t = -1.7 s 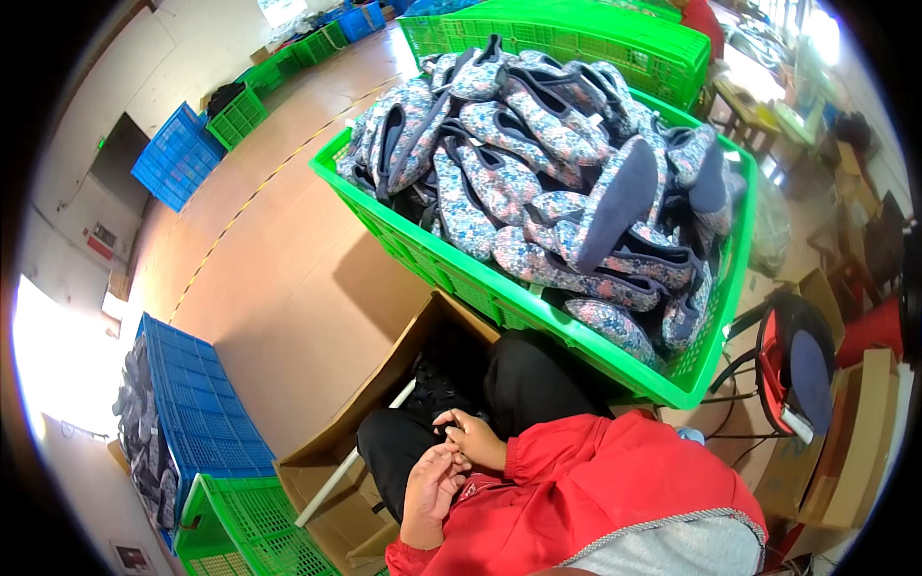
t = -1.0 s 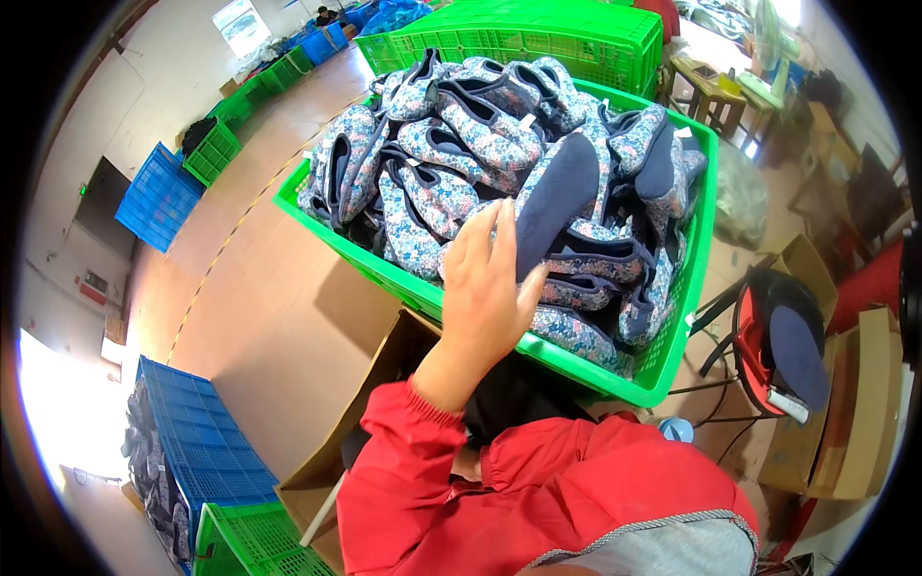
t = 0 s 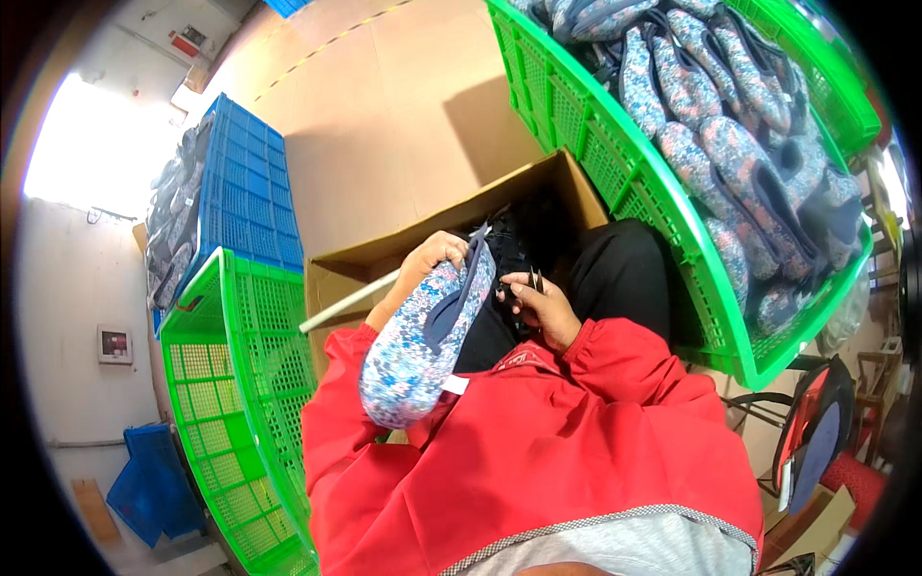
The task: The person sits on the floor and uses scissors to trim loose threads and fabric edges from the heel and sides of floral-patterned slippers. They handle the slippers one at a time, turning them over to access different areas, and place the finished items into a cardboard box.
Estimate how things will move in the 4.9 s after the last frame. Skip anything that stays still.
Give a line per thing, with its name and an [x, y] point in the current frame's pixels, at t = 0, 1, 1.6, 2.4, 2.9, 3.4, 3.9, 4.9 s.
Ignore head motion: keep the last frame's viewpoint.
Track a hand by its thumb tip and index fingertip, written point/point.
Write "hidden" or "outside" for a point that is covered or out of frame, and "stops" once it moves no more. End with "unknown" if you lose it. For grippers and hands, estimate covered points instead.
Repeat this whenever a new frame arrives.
floral slipper with navy sole: [429, 328] [458, 370] [459, 369] [461, 369] [462, 370] [465, 378] [463, 377] [473, 379]
small black thread scissors: [533, 289] [525, 301] [524, 301] [539, 293] [545, 285] [556, 281] [542, 326] [532, 317]
left hand: [462, 276]/[457, 270] [487, 319]/[495, 307] [499, 302]/[500, 308] [496, 300]/[496, 308] [508, 314]/[503, 311] [509, 318]/[510, 315] [519, 299]/[502, 297] [523, 292]/[509, 301]
right hand: [516, 285]/[505, 281] [504, 312]/[500, 298] [502, 313]/[499, 302] [519, 301]/[519, 305] [526, 288]/[527, 296] [535, 282]/[536, 291] [571, 297]/[549, 310] [533, 316]/[527, 319]

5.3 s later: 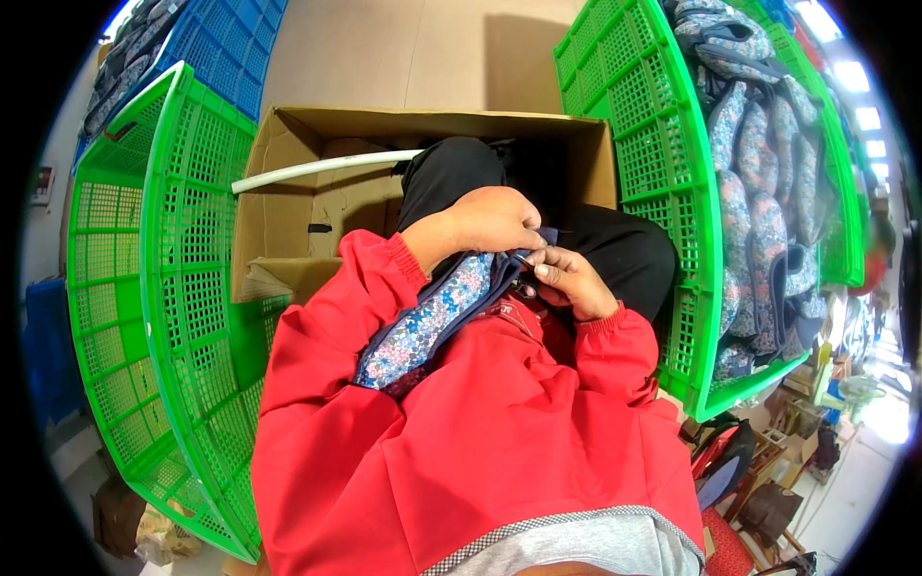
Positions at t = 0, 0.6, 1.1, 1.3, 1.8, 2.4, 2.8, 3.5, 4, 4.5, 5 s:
floral slipper with navy sole: [435, 314] [436, 315] [436, 315] [436, 315] [436, 315] [436, 315] [437, 315] [433, 307] [441, 309] [456, 294] [457, 273]
left hand: [535, 243]/[514, 242] [533, 248]/[516, 245] [533, 247]/[515, 245] [531, 248]/[516, 245] [532, 248]/[515, 246] [530, 250]/[516, 244] [533, 246]/[510, 244] [505, 216]/[512, 192] [460, 306]/[488, 255] [485, 284]/[487, 256] [470, 287]/[472, 254]
right hand: [536, 267]/[525, 267] [535, 265]/[523, 264] [534, 263]/[523, 266] [533, 265]/[525, 265] [531, 265]/[524, 265] [532, 263]/[521, 266] [532, 263]/[521, 267] [546, 254]/[526, 252] [519, 281]/[514, 254] [502, 275]/[501, 250] [481, 268]/[490, 248]

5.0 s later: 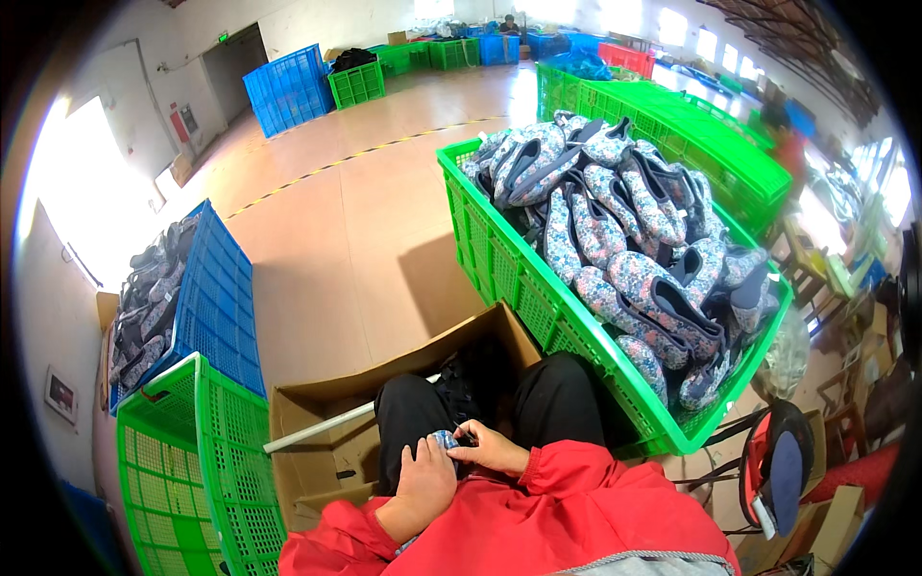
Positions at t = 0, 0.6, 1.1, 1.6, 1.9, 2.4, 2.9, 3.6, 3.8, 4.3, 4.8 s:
floral slipper with navy sole: [438, 464] [448, 463] [456, 439] [455, 442] [452, 443] [449, 456] [446, 465] [440, 453] [420, 441] [421, 448] [431, 451]
small black thread scissors: hidden hidden hidden [458, 362] [460, 370] [457, 397] [458, 405] [468, 412] [470, 413] [462, 429] hidden
left hand: [445, 467]/[437, 446] [446, 467]/[448, 447] [441, 400]/[430, 372] [436, 394]/[431, 367] [427, 399]/[428, 372] [420, 418]/[424, 398] [432, 437]/[437, 432] [405, 431]/[417, 415] [402, 437]/[393, 407] [407, 427]/[405, 418] [431, 433]/[422, 437]
right hand: [448, 452]/[453, 438] [465, 452]/[471, 431] [456, 365]/[454, 352] [460, 371]/[460, 362] [461, 379]/[456, 370] [463, 407]/[452, 397] [461, 428]/[448, 424] [431, 425]/[425, 421] [453, 429]/[452, 423] [454, 451]/[452, 441] [460, 450]/[472, 448]

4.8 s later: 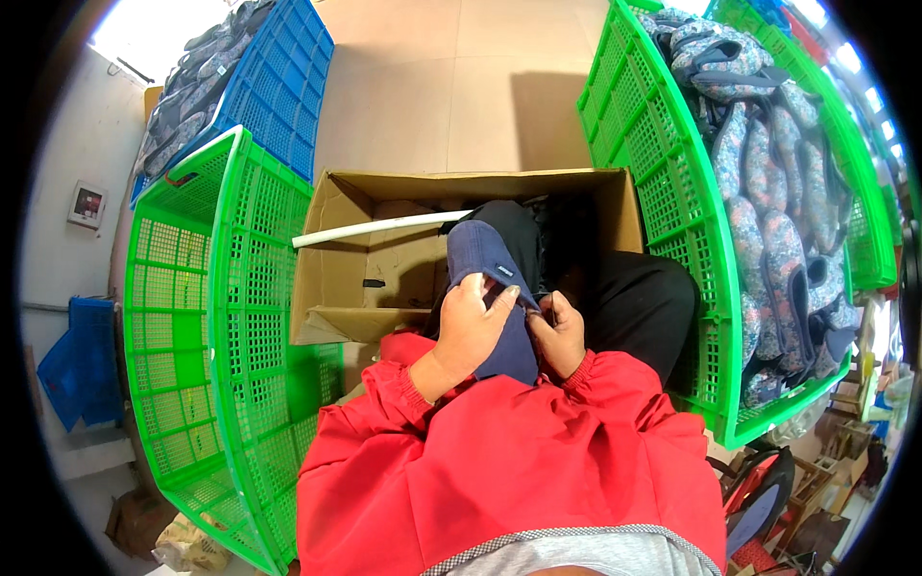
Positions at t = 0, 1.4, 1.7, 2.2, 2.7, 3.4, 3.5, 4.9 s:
floral slipper with navy sole: [496, 305] [510, 299] [512, 298] [513, 295] [497, 299] [490, 314] [491, 315] [464, 285]
small black thread scissors: hidden [530, 266] [528, 266] [556, 249] [557, 294] [549, 314] [550, 315] [568, 319]
left hand: [511, 288]/[496, 287] [497, 270]/[493, 267] [502, 270]/[501, 266] [498, 268]/[496, 263] [466, 273]/[458, 268] [448, 317]/[447, 311] [448, 317]/[448, 311] [422, 269]/[421, 264]
right hand: [528, 316]/[540, 320] [533, 276]/[542, 261] [530, 277]/[541, 264] [560, 243]/[559, 240] [531, 309]/[535, 295] [520, 329]/[536, 319] [520, 329]/[536, 319] [543, 334]/[538, 297]

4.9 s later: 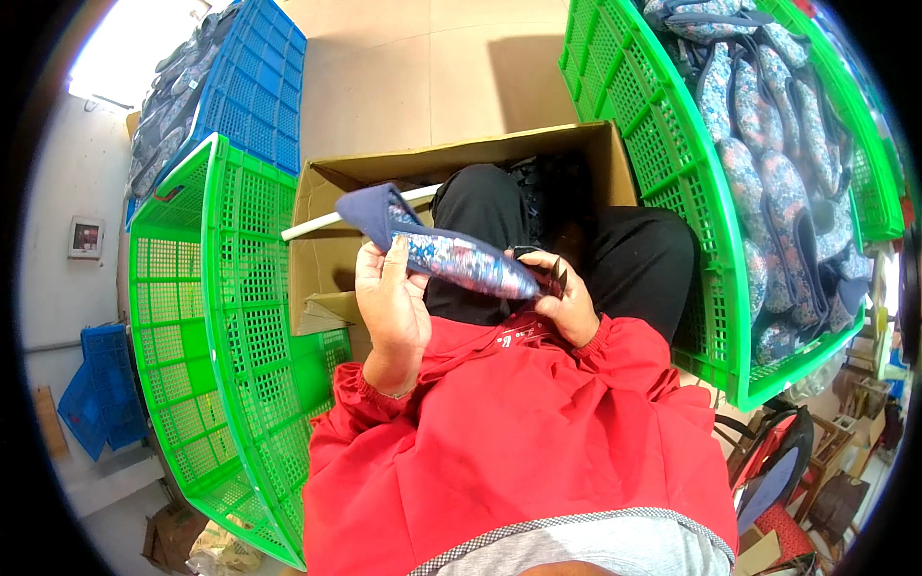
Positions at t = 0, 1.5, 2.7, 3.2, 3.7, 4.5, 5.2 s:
floral slipper with navy sole: [444, 255] [482, 292] [481, 302] [481, 300] [477, 297] [584, 239] [496, 251]
small black thread scissors: [556, 279] [548, 274] [536, 268] hidden hidden hidden hidden
left hand: [395, 244]/[394, 238] [526, 255]/[520, 250] [539, 246]/[527, 246] [529, 231]/[530, 219] [469, 235]/[474, 225] [578, 243]/[574, 247] [470, 247]/[457, 248]
right hand: [530, 297]/[523, 259] [533, 306]/[534, 287] [541, 280]/[536, 284] [538, 289]/[532, 283] [528, 305]/[524, 293] [613, 266]/[627, 250] [479, 276]/[495, 269]

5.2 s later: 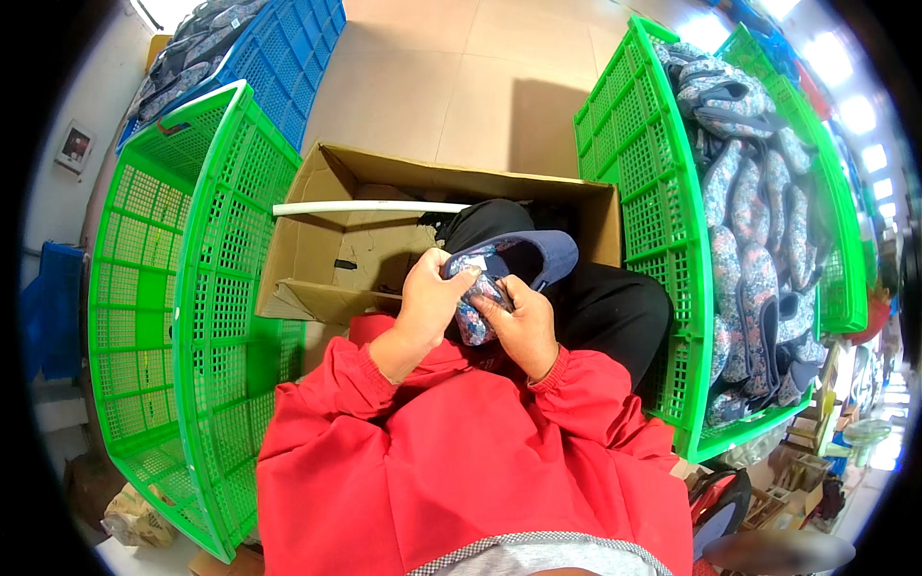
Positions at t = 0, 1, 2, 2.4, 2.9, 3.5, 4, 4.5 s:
floral slipper with navy sole: [497, 281] [518, 308] [500, 363] stops
small black thread scissors: hidden [564, 291] [541, 298] [537, 297] [532, 296] [515, 311] [515, 306] [514, 303]
left hand: [472, 271]/[460, 269] [492, 308]/[487, 313] [493, 298]/[505, 283] [493, 292]/[500, 281] [494, 284]/[496, 275] [501, 279]/[496, 274] unknown
right hand: [478, 301]/[493, 298] [535, 290]/[552, 277] [509, 309]/[521, 291] [510, 309]/[523, 292] [529, 303]/[528, 290] [512, 327]/[517, 310] [510, 319]/[517, 301] [508, 314]/[514, 298]

